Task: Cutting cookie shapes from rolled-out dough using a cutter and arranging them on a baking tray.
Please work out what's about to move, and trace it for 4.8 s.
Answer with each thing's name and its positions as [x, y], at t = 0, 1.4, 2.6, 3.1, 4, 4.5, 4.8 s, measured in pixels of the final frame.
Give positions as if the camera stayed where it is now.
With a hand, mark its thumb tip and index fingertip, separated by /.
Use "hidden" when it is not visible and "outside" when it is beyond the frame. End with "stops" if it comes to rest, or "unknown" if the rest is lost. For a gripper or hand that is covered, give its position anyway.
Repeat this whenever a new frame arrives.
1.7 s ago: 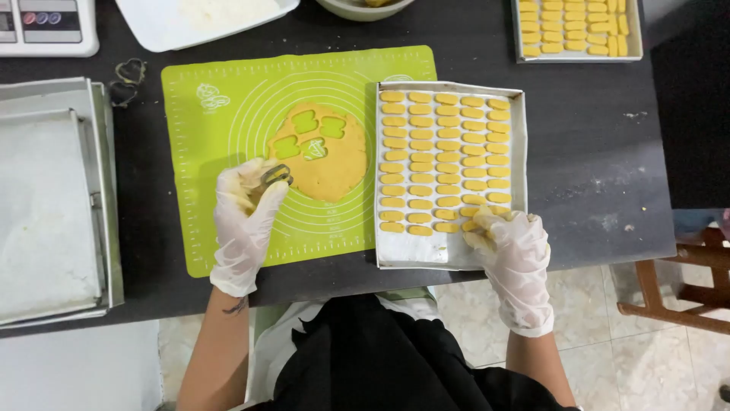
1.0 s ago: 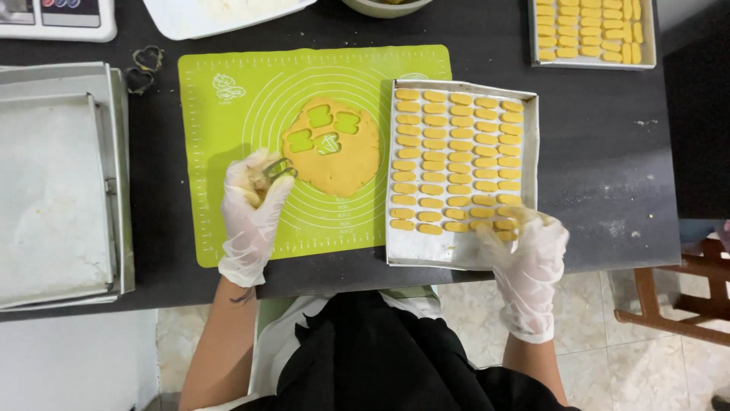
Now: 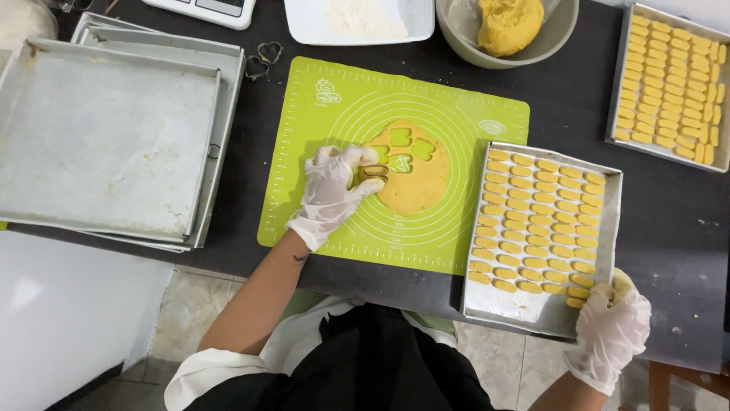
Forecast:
metal double-oval cookie cutter: [373, 174] [381, 173] [381, 176] [386, 178] [388, 179] [398, 182] [454, 239]
pair of oval cookie dough pieces: hidden hidden hidden [382, 178] [386, 179] [397, 185] [453, 239]
left hand: [379, 184]/[374, 162] [371, 181]/[379, 159] [367, 179]/[373, 163] [369, 184]/[374, 164] [371, 188]/[384, 164] [369, 186]/[384, 160] [441, 261]/[447, 216]
right hand: [612, 291]/[604, 275] [386, 181]/[395, 163] [389, 189]/[391, 169] [378, 206]/[391, 166] [381, 205]/[397, 163] [385, 183]/[388, 169] [451, 234]/[452, 223]

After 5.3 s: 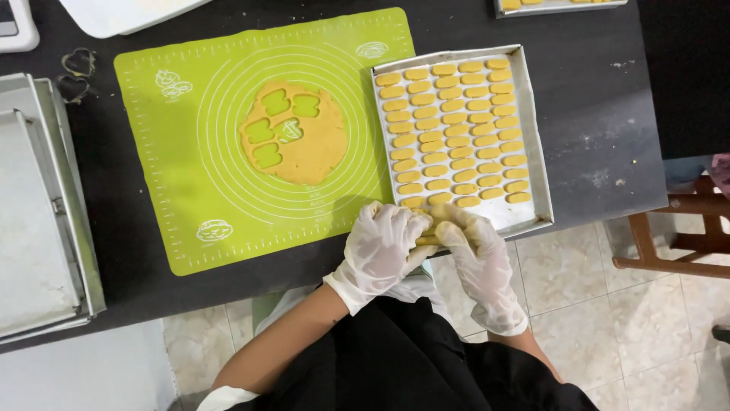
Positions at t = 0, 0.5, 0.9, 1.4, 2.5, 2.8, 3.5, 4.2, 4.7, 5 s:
metal double-oval cookie cutter: [427, 232] [420, 237] [418, 238] [423, 242] [427, 243] [425, 243] [392, 208] [346, 200] [339, 197] [281, 179]
pair of oval cookie dough pieces: [427, 233] hidden hidden hidden hidden [408, 265] [399, 266] [400, 256] [394, 262] [360, 297]
left hand: [432, 246]/[420, 228] [418, 247]/[410, 231] [415, 248]/[410, 233] [421, 248]/[410, 235] [417, 236]/[410, 229] [424, 245]/[414, 224] [403, 221]/[393, 211] [354, 208]/[344, 197] [347, 206]/[340, 189] [292, 191]/[263, 157]
right hand: [429, 224]/[434, 205] [435, 253]/[422, 236] [429, 251]/[426, 242] [439, 257]/[425, 248] [436, 255]/[425, 249] [438, 254]/[428, 250] [434, 256]/[437, 246] [435, 249]/[430, 241] [434, 250]/[430, 241] [389, 253]/[405, 228]

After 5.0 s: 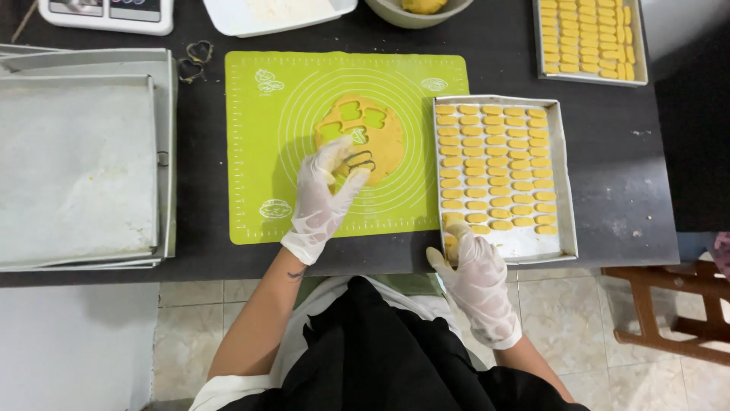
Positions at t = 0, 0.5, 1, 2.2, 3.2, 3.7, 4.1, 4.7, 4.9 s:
left hand: [367, 174]/[348, 141] [359, 163]/[358, 136] [358, 165]/[354, 142] [354, 167]/[351, 144] stops
right hand: [430, 253]/[449, 230] [457, 241]/[485, 217] [406, 214]/[421, 191] [364, 167]/[366, 131] [363, 169]/[362, 142] [353, 165]/[368, 136] [374, 157]/[366, 140] [374, 152]/[383, 142] [371, 137]/[389, 135]

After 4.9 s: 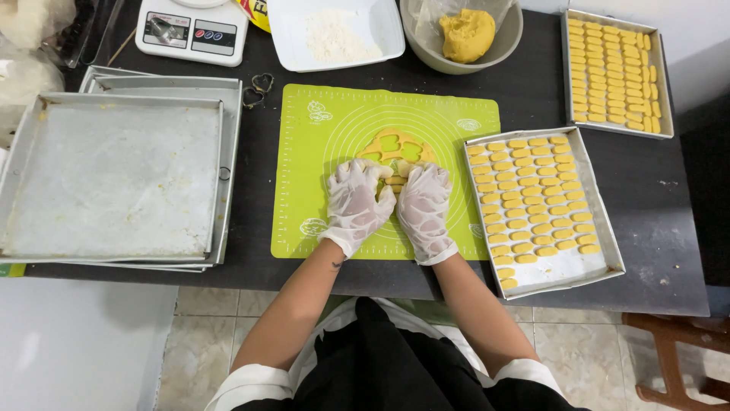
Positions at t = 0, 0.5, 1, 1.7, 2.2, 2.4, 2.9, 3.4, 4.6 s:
metal double-oval cookie cutter: [395, 184] [395, 184] [395, 185] [398, 195] [412, 209] [414, 206] [438, 224] [478, 253] [476, 253]
baking tray partly filled with oval cookies: [541, 211] [541, 211] [541, 211] [541, 211] [541, 211] [541, 213] [499, 191] stops
pair of oval cookie dough pieces: [395, 184] [395, 184] [395, 185] [398, 195] [413, 209] [415, 206] [439, 224] [478, 253] [476, 254]
left hand: [387, 192]/[387, 178] [387, 195]/[387, 178] [386, 196]/[388, 178] [403, 205]/[409, 183] [423, 220]/[418, 194] [423, 219]/[416, 194] [444, 240]/[443, 210] [478, 265]/[472, 241] [479, 266]/[472, 237]
right hand: [405, 170]/[422, 169] [401, 177]/[417, 171] [405, 180]/[407, 174] [399, 190]/[405, 185] [495, 305]/[514, 270] [519, 286]/[542, 297] [459, 268]/[462, 266] [495, 258]/[503, 240] [489, 260]/[478, 249]

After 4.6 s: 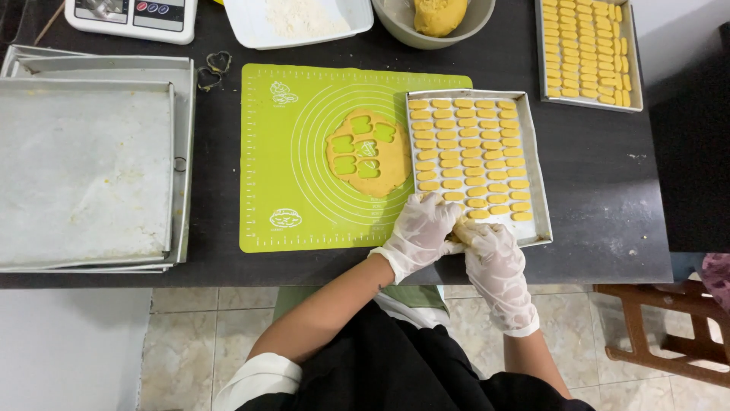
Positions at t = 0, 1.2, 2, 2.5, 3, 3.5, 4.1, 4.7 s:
metal double-oval cookie cutter: [455, 235] [455, 235] [458, 235] [458, 235] [458, 227] [464, 224] [397, 153] [337, 141]
left hand: [458, 248]/[450, 218] [459, 248]/[453, 221] [459, 247]/[454, 219] [469, 248]/[459, 219] [473, 243]/[454, 216] [480, 233]/[463, 209] [404, 149]/[382, 132] [353, 144]/[341, 128]
right hand: [468, 241]/[457, 231] [475, 248]/[467, 247] [469, 248]/[467, 247] [474, 246]/[465, 241] [499, 240]/[493, 231] [492, 241]/[491, 231] [441, 239]/[440, 224] [435, 239]/[443, 224]

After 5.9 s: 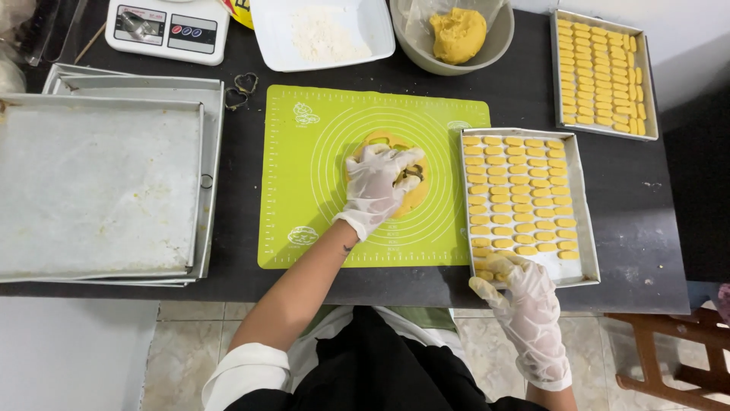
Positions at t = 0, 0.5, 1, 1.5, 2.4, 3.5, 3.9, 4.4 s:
left hand: [413, 180]/[421, 153] [410, 183]/[411, 156] [410, 184]/[411, 159] [407, 181]/[410, 161] [404, 182]/[402, 174] [404, 184]/[405, 166] stops
right hand: [476, 281]/[484, 264] [437, 212]/[443, 194] [418, 183]/[418, 162] [419, 183]/[418, 162] [413, 184]/[411, 168] [428, 167]/[434, 168] [426, 166]/[435, 165] [417, 182]/[426, 169]

